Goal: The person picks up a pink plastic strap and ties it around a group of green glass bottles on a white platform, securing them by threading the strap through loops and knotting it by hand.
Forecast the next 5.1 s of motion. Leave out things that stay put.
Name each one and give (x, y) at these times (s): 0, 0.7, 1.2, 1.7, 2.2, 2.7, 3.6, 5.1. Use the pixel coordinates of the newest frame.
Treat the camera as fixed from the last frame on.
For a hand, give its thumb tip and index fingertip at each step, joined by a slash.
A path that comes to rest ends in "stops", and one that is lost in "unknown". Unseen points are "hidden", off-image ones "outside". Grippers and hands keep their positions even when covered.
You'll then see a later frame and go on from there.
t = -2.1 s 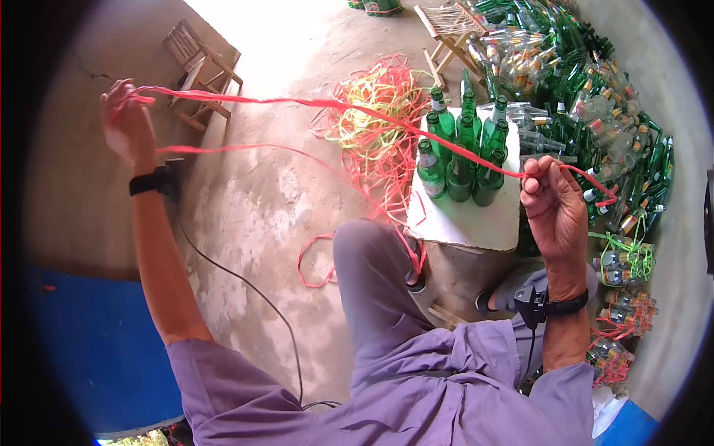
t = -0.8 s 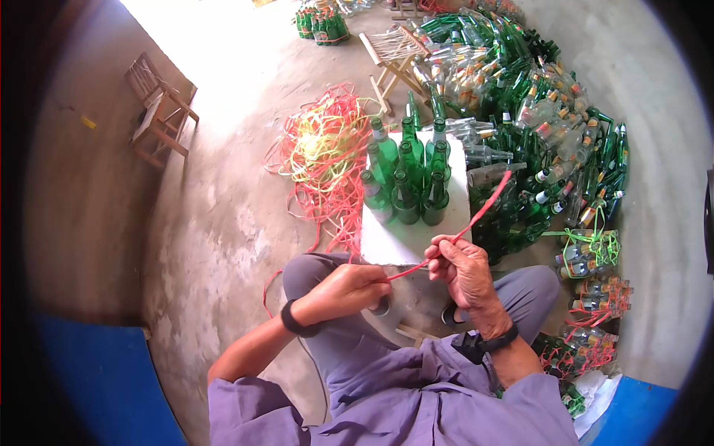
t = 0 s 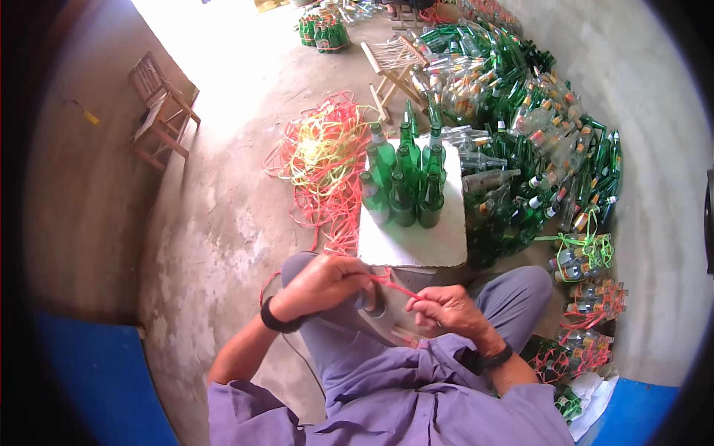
pink plastic strap: (393, 285) (417, 142) (422, 122) (448, 168) (448, 186) (448, 192) (413, 264) (395, 234)
left hand: (366, 282)/(366, 283) (286, 169)/(289, 182) (349, 144)/(353, 155) (360, 177)/(359, 183) (362, 195)/(359, 204) (337, 199)/(337, 209) (401, 251)/(404, 248) (423, 255)/(428, 263)
right hand: (416, 310)/(410, 308) (555, 151)/(542, 155) (471, 141)/(463, 145) (456, 175)/(450, 181) (448, 206)/(447, 208) (443, 216)/(441, 218) (429, 225)/(426, 232) (411, 235)/(407, 240)

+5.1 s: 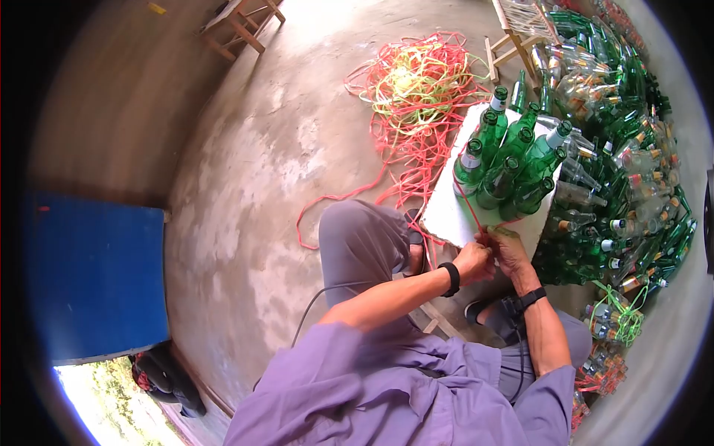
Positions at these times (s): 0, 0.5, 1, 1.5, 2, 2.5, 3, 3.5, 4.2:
pink plastic strap: (473, 215) (481, 221) (479, 227) (473, 234) (472, 237) (502, 229) (500, 227) (499, 226) (493, 227)
left hand: (491, 251)/(492, 262) (497, 326)/(505, 307) (468, 202)/(469, 203) (459, 196)/(461, 197) (455, 199)/(457, 194) (457, 196)/(461, 194) (457, 197)/(460, 199) (457, 199)/(461, 200) (466, 198)/(466, 197)
right hand: (490, 227)/(483, 229) (491, 226)/(483, 232) (486, 231)/(481, 237) (479, 234)/(475, 244) (488, 242)/(491, 248) (485, 247)/(488, 251) (481, 240)/(481, 247) (478, 238)/(479, 244) (482, 234)/(480, 243)

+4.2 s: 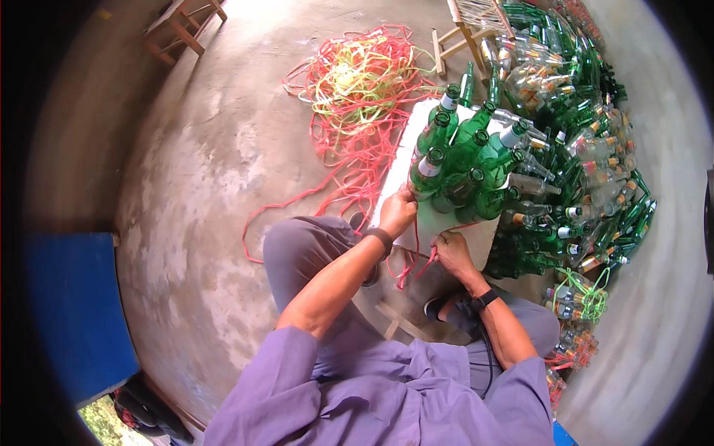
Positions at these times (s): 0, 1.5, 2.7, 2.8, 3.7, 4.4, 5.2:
pink plastic strap: (446, 230) (434, 227) (436, 218) (436, 219) (436, 221) (436, 221) (429, 209)
left hand: (416, 203)/(415, 200) (415, 220)/(416, 222) (396, 199)/(389, 198) (393, 195)/(383, 191) (409, 206)/(401, 193) (389, 191)/(395, 197) (386, 169)/(388, 170)
right hand: (436, 239)/(433, 247) (388, 235)/(383, 249) (411, 212)/(408, 214) (410, 212)/(409, 213) (406, 216)/(402, 217) (408, 216)/(405, 219) (421, 216)/(421, 223)

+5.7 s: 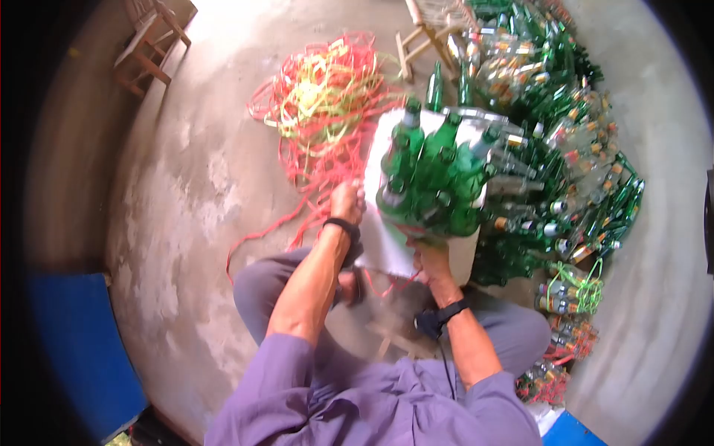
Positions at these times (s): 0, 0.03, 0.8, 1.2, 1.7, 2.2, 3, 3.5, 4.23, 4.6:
pink plastic strap: (407, 230) (406, 228) (402, 228) (404, 226) (405, 229) (400, 224) (399, 225) (391, 223) (388, 220) (384, 217)
left hand: (358, 184)/(360, 184) (358, 184)/(359, 184) (354, 192)/(336, 179) (360, 188)/(363, 179) (378, 215)/(377, 205) (375, 200)/(374, 194) (378, 197)/(375, 190) (377, 200)/(379, 194) (376, 198)/(375, 193) (370, 201)/(373, 197)
right hand: (412, 241)/(411, 244) (411, 240)/(410, 244) (410, 244)/(407, 250) (406, 245)/(403, 252) (404, 233)/(401, 238) (400, 238)/(396, 245) (398, 245)/(395, 255) (390, 232)/(386, 229) (395, 230)/(392, 237) (393, 221)/(392, 228)

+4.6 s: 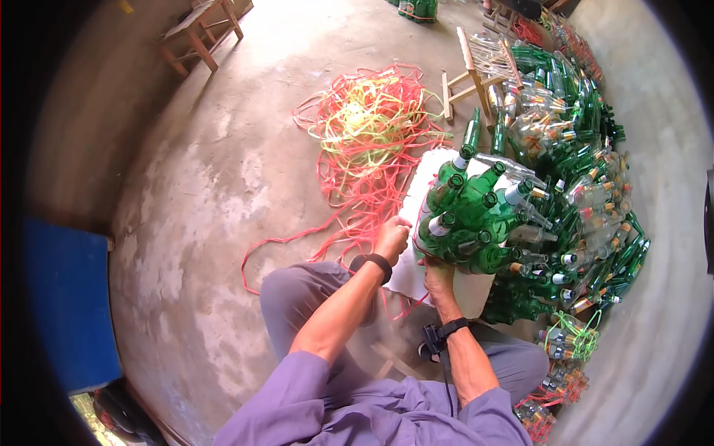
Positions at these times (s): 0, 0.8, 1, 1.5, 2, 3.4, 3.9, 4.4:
left hand: (408, 229)/(411, 225) (411, 244)/(410, 246) (412, 242)/(411, 242) (415, 247)/(415, 249) stops
right hand: (426, 250)/(424, 256) (419, 259)/(413, 266) (405, 263)/(398, 266) (401, 260)/(399, 265) (419, 257)/(417, 259) (419, 244)/(419, 250) (419, 249)/(415, 253) (418, 252)/(417, 253)

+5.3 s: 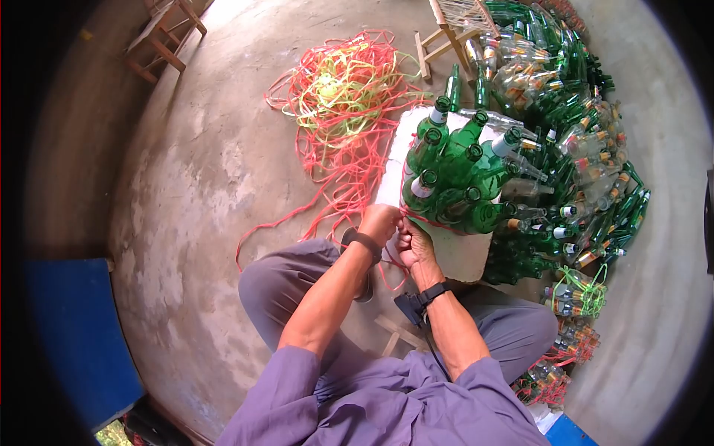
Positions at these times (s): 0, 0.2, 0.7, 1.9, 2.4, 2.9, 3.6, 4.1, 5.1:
pink plastic strap: (407, 214) (407, 215) (407, 213) (403, 231) (401, 233) (398, 220) (409, 204) (406, 216) (386, 313)
left hand: (398, 213)/(399, 215) (400, 213)/(399, 215) (396, 199)/(392, 192) (414, 286)/(424, 282) (406, 285)/(417, 282) (433, 240)/(432, 225) (437, 221)/(431, 215) (431, 245)/(426, 258) (470, 201)/(463, 216)
right hand: (405, 216)/(404, 218) (405, 216)/(406, 217) (408, 216)/(413, 220) (415, 237)/(410, 233) (414, 236)/(416, 235) (412, 236)/(412, 229) (432, 204)/(430, 188) (422, 190)/(427, 165) (425, 197)/(429, 195)

